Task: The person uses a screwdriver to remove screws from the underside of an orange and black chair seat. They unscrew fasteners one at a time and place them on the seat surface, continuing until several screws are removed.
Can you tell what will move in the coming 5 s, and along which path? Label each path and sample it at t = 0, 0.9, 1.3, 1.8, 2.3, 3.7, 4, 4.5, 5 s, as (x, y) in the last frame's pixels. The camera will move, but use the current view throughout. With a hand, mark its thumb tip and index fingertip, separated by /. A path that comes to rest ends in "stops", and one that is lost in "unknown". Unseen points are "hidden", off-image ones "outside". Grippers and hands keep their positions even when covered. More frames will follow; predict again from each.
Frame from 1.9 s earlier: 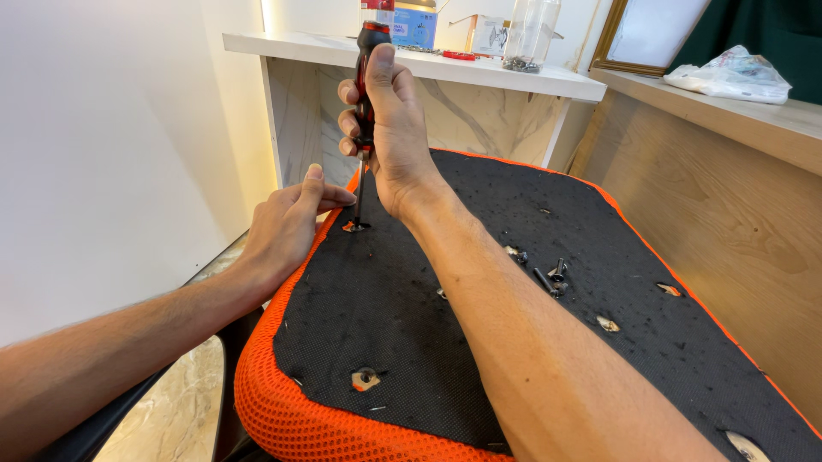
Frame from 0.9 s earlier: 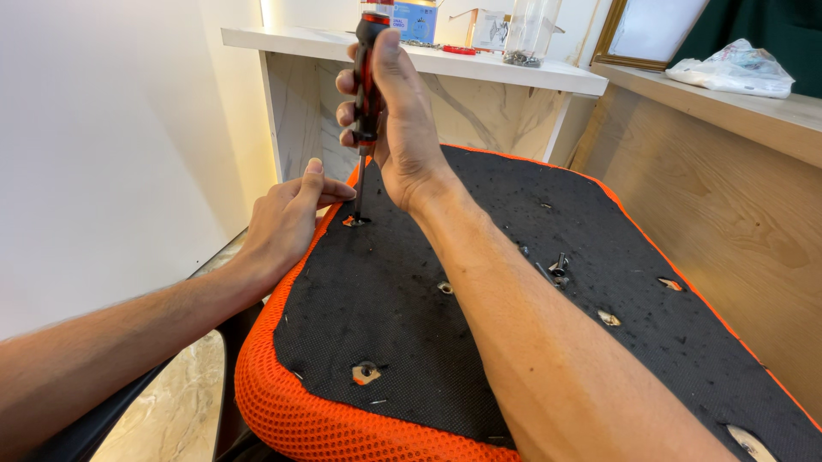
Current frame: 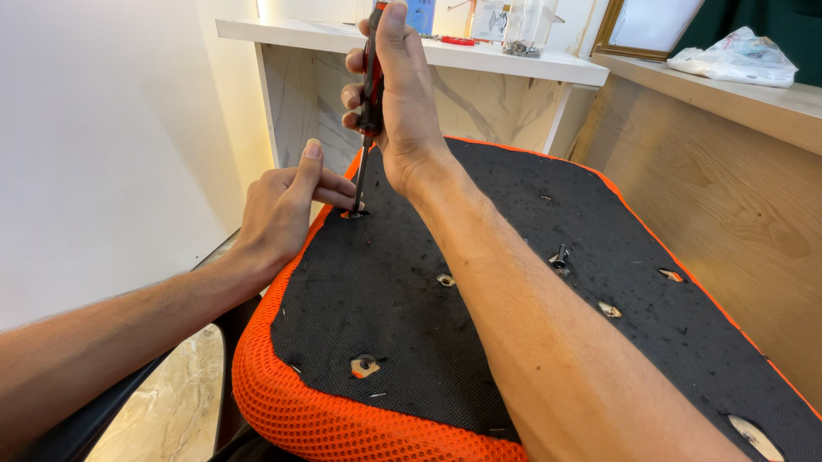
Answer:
black and red screwdriver: (371, 99) (357, 93) (369, 92) (360, 90) (370, 95) (393, 103) (394, 103) (393, 102) (386, 102)
right hand: (407, 7)/(364, 38) (382, 5)/(341, 51) (413, 12)/(344, 43) (399, 13)/(335, 46) (416, 15)/(355, 54) (453, 29)/(387, 62) (449, 23)/(398, 68) (452, 27)/(398, 60) (444, 13)/(388, 52)

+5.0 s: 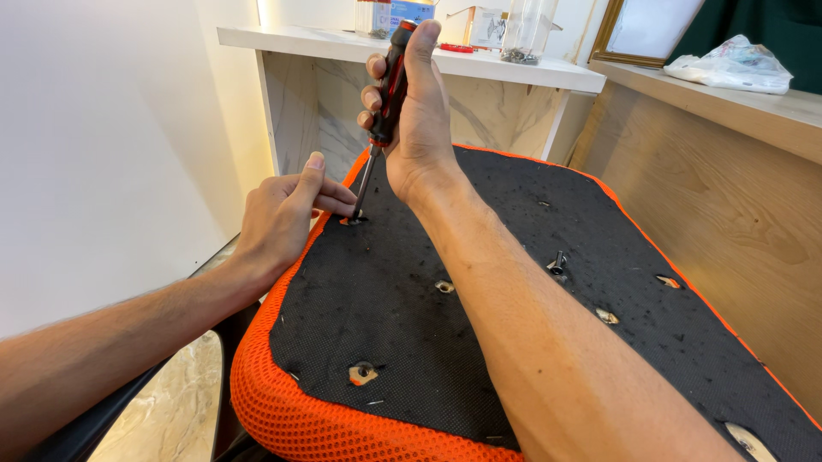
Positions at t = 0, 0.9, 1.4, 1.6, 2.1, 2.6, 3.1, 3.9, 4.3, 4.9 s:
black and red screwdriver: (387, 109) (333, 106) (340, 103) (349, 98) (347, 105) (361, 104) (360, 101) (339, 104) (342, 103) (385, 111)
left hand: (315, 156)/(350, 202) (317, 153)/(347, 203) (317, 153)/(346, 201) (317, 154)/(345, 203) (312, 153)/(344, 202) (310, 156)/(340, 182) (311, 156)/(343, 189) (313, 156)/(342, 194) (312, 154)/(343, 200) (309, 155)/(339, 186)
right hand: (444, 22)/(389, 60) (329, 4)/(308, 24) outside/(331, 84) outside/(342, 81) (363, 12)/(345, 60) (403, 23)/(347, 64) (402, 26)/(333, 62) outside/(327, 82) outside/(346, 88) (431, 19)/(385, 64)

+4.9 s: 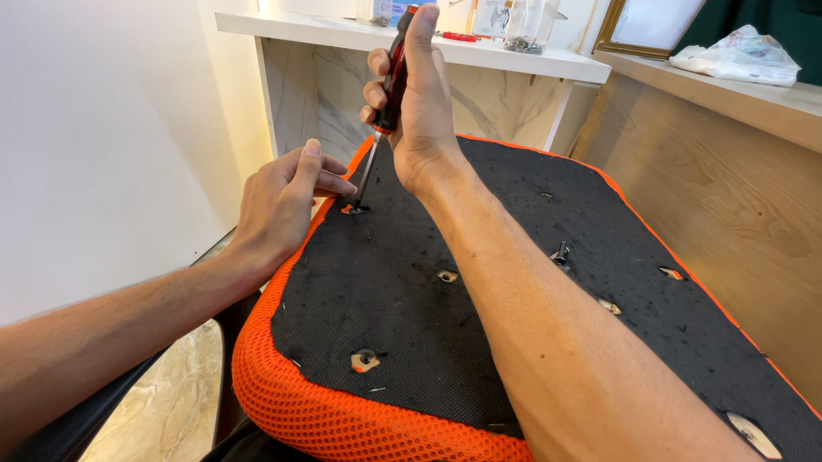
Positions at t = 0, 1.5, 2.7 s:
black and red screwdriver: (390, 98) (372, 91) (363, 82)
left hand: (312, 142)/(342, 174) (312, 146)/(337, 171) (315, 142)/(344, 191)
right hand: (440, 2)/(391, 50) (429, 3)/(354, 72) outside/(361, 65)

